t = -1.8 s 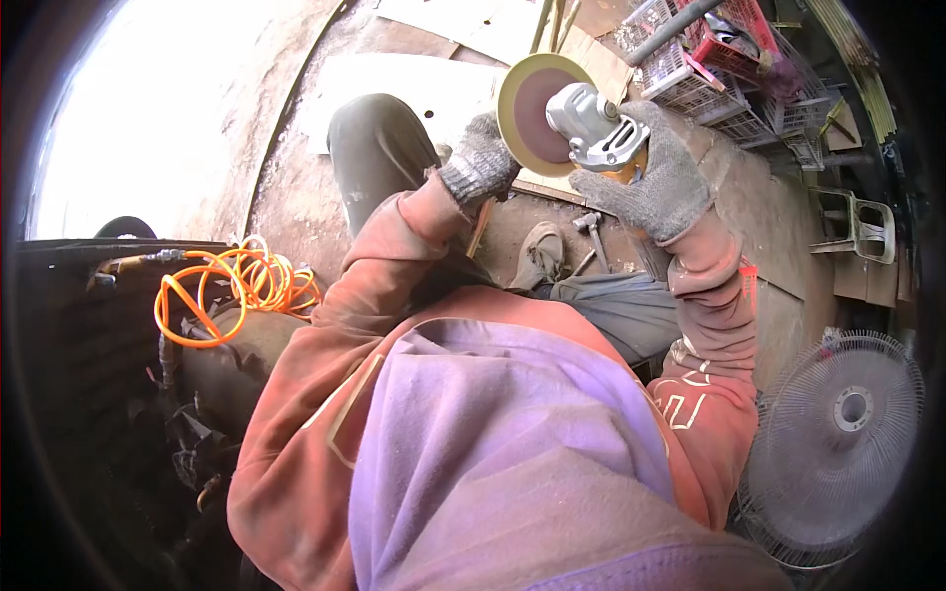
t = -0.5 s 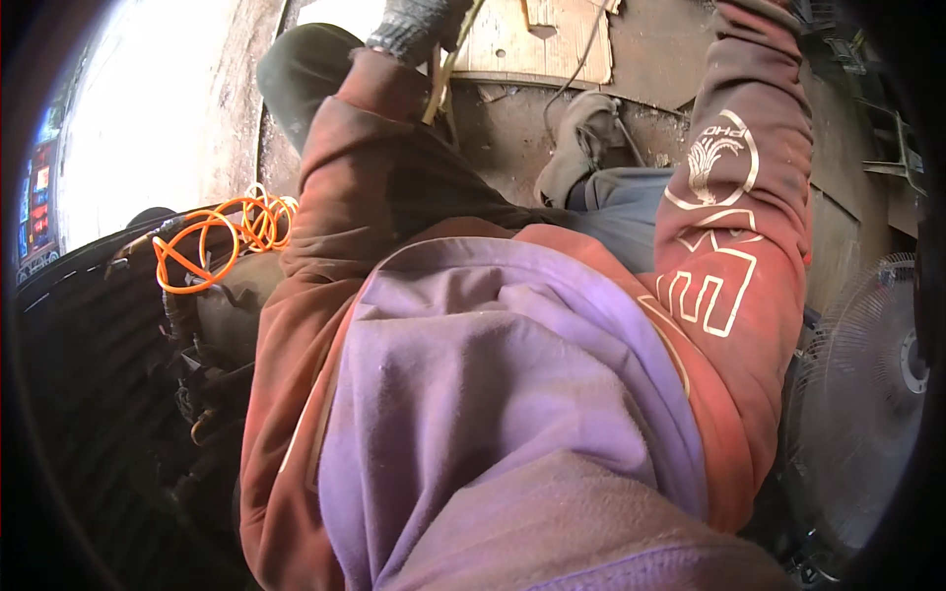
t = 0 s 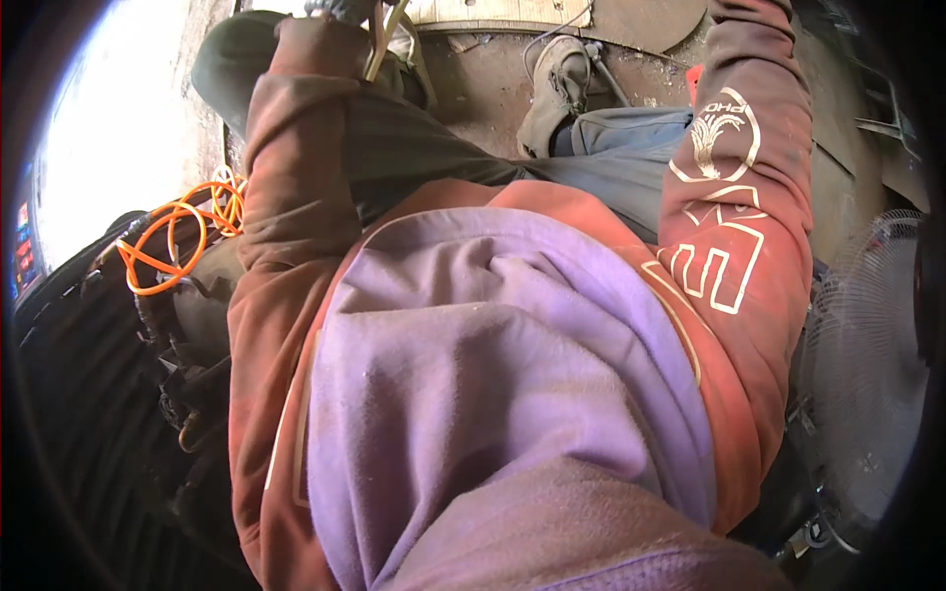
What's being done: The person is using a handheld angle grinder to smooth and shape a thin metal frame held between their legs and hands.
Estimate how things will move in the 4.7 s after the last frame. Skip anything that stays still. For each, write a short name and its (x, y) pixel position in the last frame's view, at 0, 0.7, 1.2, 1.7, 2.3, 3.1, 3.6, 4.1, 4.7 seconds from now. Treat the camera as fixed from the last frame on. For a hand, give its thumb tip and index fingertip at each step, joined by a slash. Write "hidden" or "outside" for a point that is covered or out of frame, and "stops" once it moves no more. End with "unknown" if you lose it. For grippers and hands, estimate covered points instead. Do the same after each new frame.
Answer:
angle grinder with sanding disc: hidden hidden outside outside (689, 25) outside outside outside outside
thin metal tube frame: (386, 37) outside outside outside outside (473, 55) (500, 55) (544, 42) outside
left hand: outside outside (537, 4)/(539, 2) outside unknown

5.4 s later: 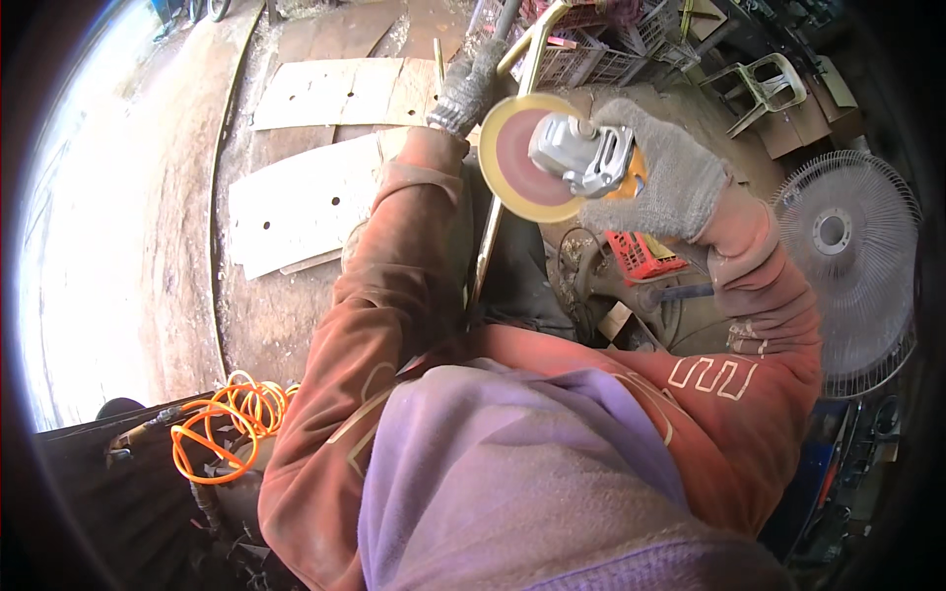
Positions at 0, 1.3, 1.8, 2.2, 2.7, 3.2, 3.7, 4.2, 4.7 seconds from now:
angle grinder with sanding disc: (582, 154) (608, 87) (616, 86) (617, 100) (599, 98) (595, 75) (626, 93) (564, 105) (543, 74)
thin metal tube frame: (494, 219) (520, 154) (515, 144) (520, 156) (513, 159) (514, 149) (505, 142) (439, 124) (420, 154)
left hand: (513, 79)/(502, 54) (518, 80)/(511, 74) (508, 77)/(511, 56) (515, 89)/(520, 65) (506, 89)/(509, 67) (501, 90)/(511, 68) (495, 97)/(496, 67) (448, 72)/(446, 64) (452, 74)/(445, 57)
right hand: (601, 204)/(601, 123) (615, 137)/(622, 65) (617, 137)/(631, 64) (621, 148)/(631, 76) (611, 144)/(616, 69) (601, 130)/(609, 47) (617, 147)/(645, 63) (559, 148)/(560, 89) (543, 121)/(537, 53)

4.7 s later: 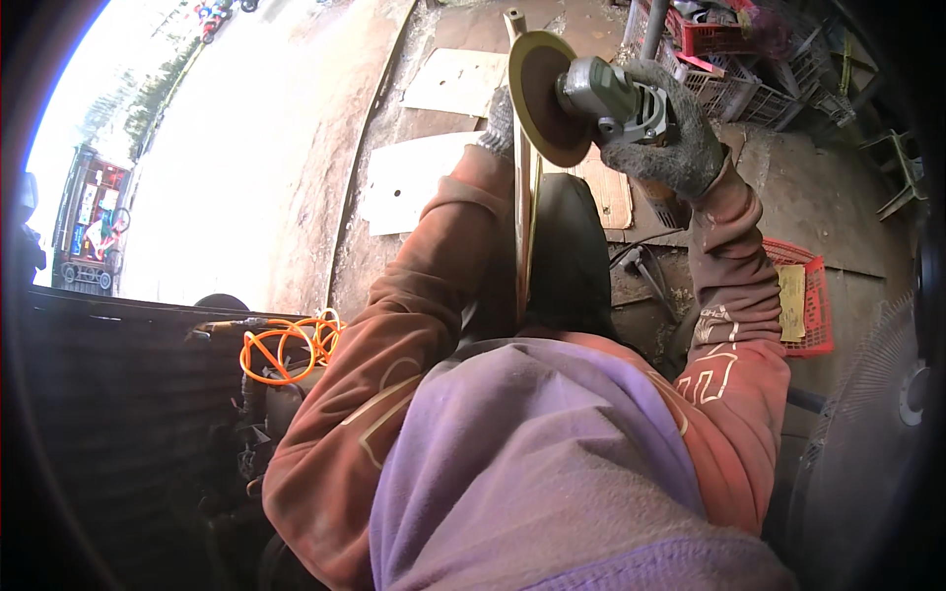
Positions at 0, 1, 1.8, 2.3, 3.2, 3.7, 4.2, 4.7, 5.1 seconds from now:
angle grinder with sanding disc: (615, 103) (604, 116) (640, 134) (652, 141) (651, 130) (642, 124) (648, 134) (643, 124) (662, 109)
thin metal tube frame: (523, 165) (549, 197) (566, 195) (566, 189) (559, 180) (560, 185) (567, 185) (570, 181) (571, 154)
left hand: (562, 89)/(557, 70) (568, 100)/(569, 81) (589, 108)/(592, 90) (591, 107)/(594, 90) (586, 103)/(588, 85) (588, 98)/(593, 77) (592, 99)/(596, 78) (590, 98)/(595, 77) (578, 97)/(580, 78)
right hand: (609, 158)/(612, 79) (592, 179)/(611, 86) (637, 179)/(657, 102) (640, 191)/(671, 113) (636, 179)/(666, 100) (631, 180)/(658, 92) (635, 181)/(662, 100) (633, 174)/(661, 94) (641, 162)/(673, 89)

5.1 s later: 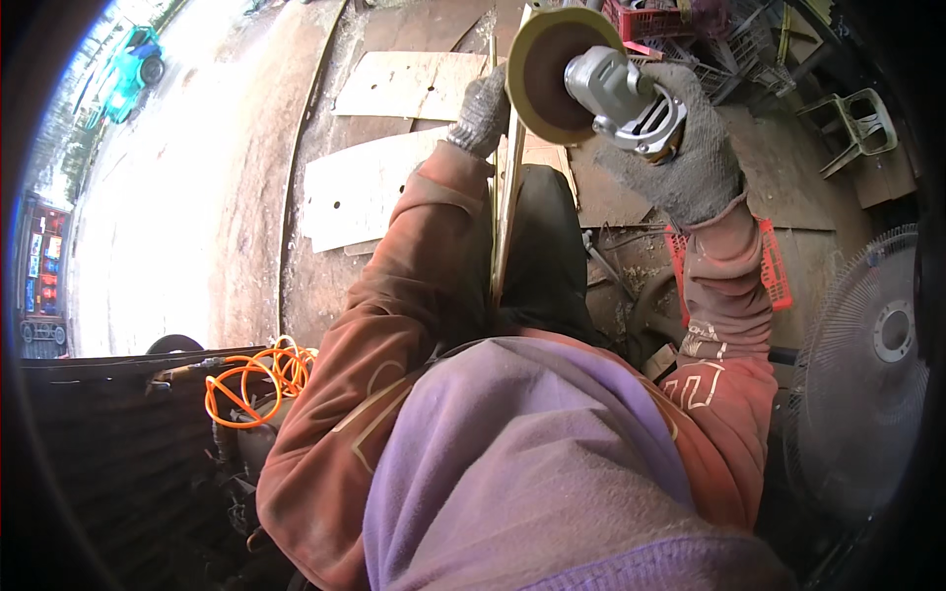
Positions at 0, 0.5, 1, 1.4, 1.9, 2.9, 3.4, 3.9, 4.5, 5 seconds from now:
angle grinder with sanding disc: (624, 100) (626, 112) (586, 128) (583, 110) (580, 133) (585, 116) (601, 239) (596, 226) stops
thin metal tube frame: (514, 148) (491, 144) (487, 183) (485, 144) (498, 220) (526, 194) (415, 217) (494, 177) (397, 128) (393, 139)
left hand: (518, 90)/(520, 70) (508, 89)/(513, 101) (513, 103)/(509, 87) (503, 91)/(509, 76) (511, 94)/(512, 77) (529, 93)/(528, 82) (369, 43)/(380, 44) (290, 37)/(291, 43) (261, 65)/(263, 77) (257, 76)/(254, 86)
right hand: (603, 153)/(635, 80) (603, 161)/(635, 87) (580, 186)/(584, 110) (579, 164)/(577, 91) (577, 195)/(587, 98) (586, 184)/(596, 78) (606, 231)/(598, 216) (609, 195)/(585, 200) (614, 196)/(575, 210) (612, 199)/(574, 201)

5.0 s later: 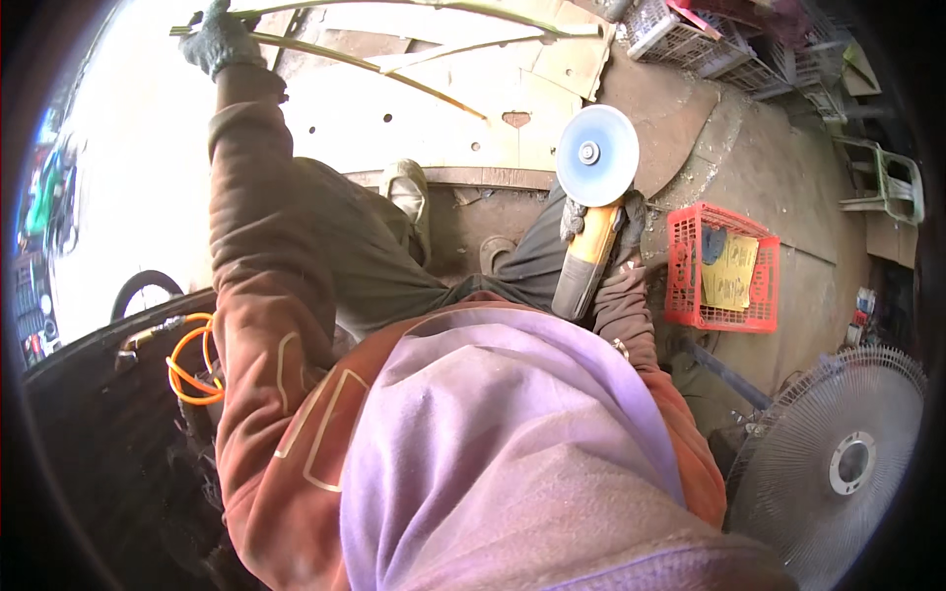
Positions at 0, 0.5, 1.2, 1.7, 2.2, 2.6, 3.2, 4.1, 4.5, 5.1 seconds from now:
angle grinder with sanding disc: (597, 214) (597, 214) (569, 202) (569, 170) (566, 126) (571, 131) (557, 158) (621, 209) (650, 219) (624, 210)
thin metal tube frame: (381, 66) (429, 99) (395, 62) (446, 71) (450, 71) (450, 88) (447, 71) (444, 52) (415, 18) (522, 158)
left hand: outside/(217, 8) outside/(218, 2) (403, 76)/(381, 67) (445, 89)/(433, 74) (446, 89)/(437, 72) (452, 104)/(437, 87) (447, 88)/(434, 69) (445, 67)/(426, 62) outside (527, 149)/(536, 171)
right hand: (629, 191)/(584, 180) (637, 188)/(580, 175) (548, 245)/(573, 180) (529, 215)/(590, 149) (521, 170)/(576, 116) (530, 176)/(583, 121) (514, 195)/(586, 142) (575, 239)/(637, 194) (610, 247)/(660, 211) (588, 253)/(631, 189)

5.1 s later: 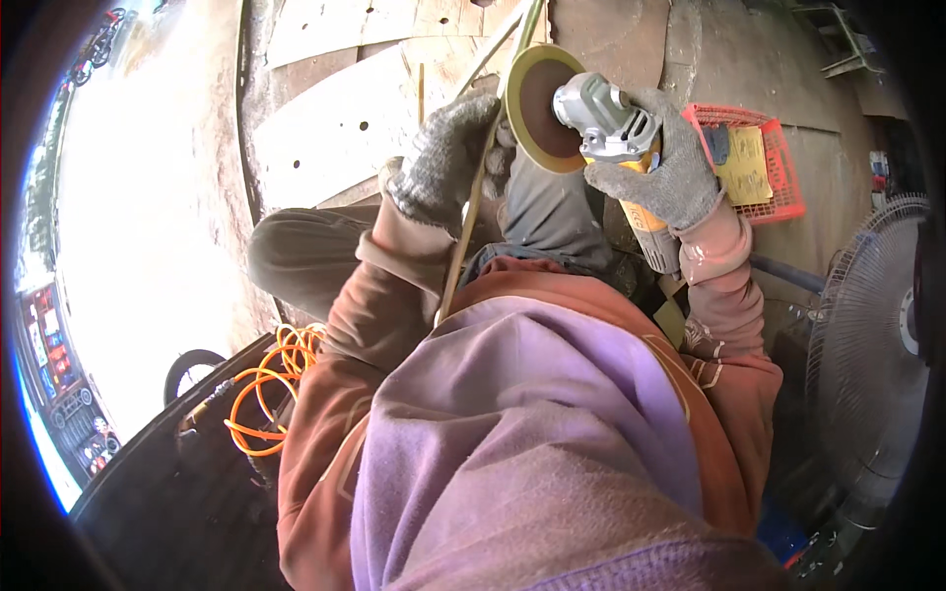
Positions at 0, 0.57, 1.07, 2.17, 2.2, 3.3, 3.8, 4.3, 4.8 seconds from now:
angle grinder with sanding disc: (612, 126) (630, 121) (646, 136) (636, 115) (631, 114) (609, 139) (616, 114) (612, 124) (617, 108)
thin metal tube frame: (495, 111) (492, 108) (502, 111) (464, 118) (464, 118) (461, 111) stops
left hand: (497, 101)/(513, 119) (537, 149)/(542, 164) (537, 159)/(550, 162) (534, 145)/(546, 144) (532, 146)/(543, 144) (535, 154)/(539, 151) (536, 158)/(540, 153) (542, 156)/(545, 151) (544, 157)/(547, 150)
right hand: (593, 179)/(611, 105) (614, 164)/(628, 100) (628, 174)/(644, 122) (627, 146)/(632, 104) (621, 147)/(627, 104) (595, 166)/(612, 132) (597, 141)/(616, 120) (600, 149)/(612, 123) (604, 136)/(616, 118)

